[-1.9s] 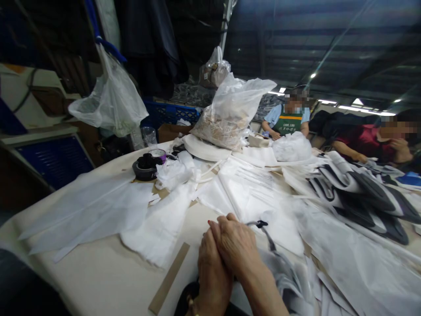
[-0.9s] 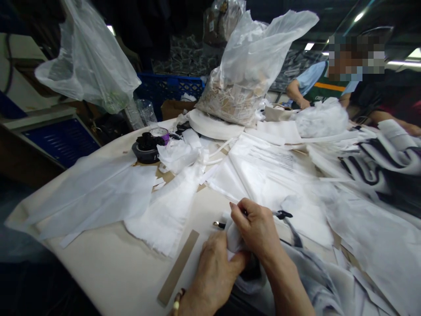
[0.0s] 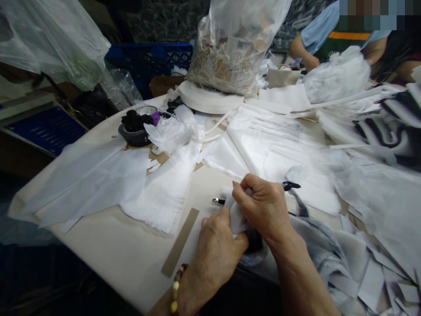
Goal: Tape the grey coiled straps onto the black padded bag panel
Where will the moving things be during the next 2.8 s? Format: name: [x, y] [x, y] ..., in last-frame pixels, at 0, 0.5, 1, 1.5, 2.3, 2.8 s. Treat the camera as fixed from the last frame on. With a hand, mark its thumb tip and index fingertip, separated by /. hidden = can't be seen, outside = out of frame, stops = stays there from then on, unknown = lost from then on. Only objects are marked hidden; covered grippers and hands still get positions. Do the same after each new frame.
grey coiled straps with white foam: [289, 246] [283, 234] [308, 280] [275, 238] [285, 246] [282, 247]
left hand: [239, 233]/[237, 223] [233, 219]/[227, 204] [274, 250]/[283, 222] [302, 206]/[308, 213] [378, 248]/[359, 243] [389, 285]/[381, 250]
right hand: [236, 184]/[241, 196] [237, 199]/[242, 193] outside/[250, 285] outside/[384, 290] [376, 247]/[364, 242] [382, 232]/[376, 245]

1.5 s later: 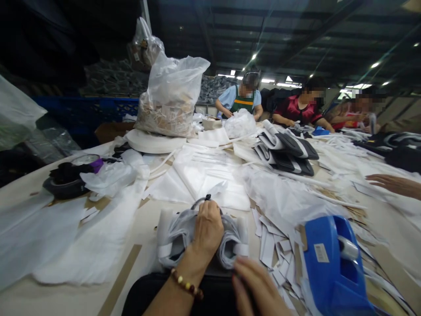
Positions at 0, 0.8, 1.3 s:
left hand: [214, 209]/[220, 212] [237, 217]/[236, 219] [252, 238]/[243, 219]
right hand: [244, 262]/[243, 240] [241, 218]/[242, 219] [243, 209]/[246, 218]

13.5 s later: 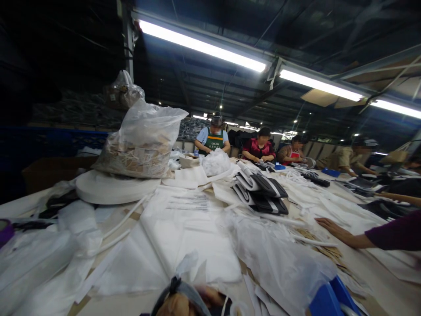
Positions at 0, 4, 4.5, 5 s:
translucent plastic strip: hidden [164, 294] [167, 304] [168, 303]

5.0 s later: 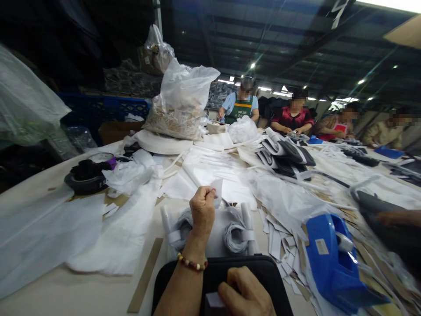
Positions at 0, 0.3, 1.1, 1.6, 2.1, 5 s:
translucent plastic strip: [216, 195] [221, 205] [219, 233] [219, 241] [221, 248] [215, 272]
left hand: [213, 190]/[215, 196] [218, 202]/[220, 211] [216, 239]/[222, 246] [216, 253]/[226, 259] [222, 266]/[226, 277] outside
right hand: [231, 282]/[222, 292] [228, 279]/[215, 276] [237, 290]/[224, 287] [236, 296]/[229, 303] [236, 297]/[231, 307] unknown

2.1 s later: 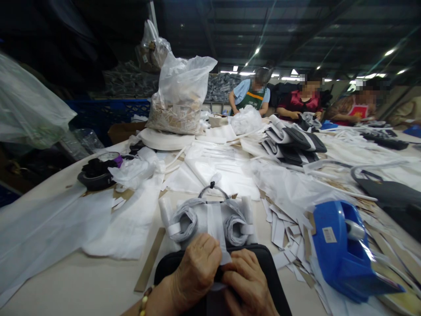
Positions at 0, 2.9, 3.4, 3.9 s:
translucent plastic strip: [217, 235] [213, 258] [212, 256] [212, 253]
left hand: [216, 252]/[222, 263] outside/[220, 306] outside/[217, 305] outside/[215, 298]

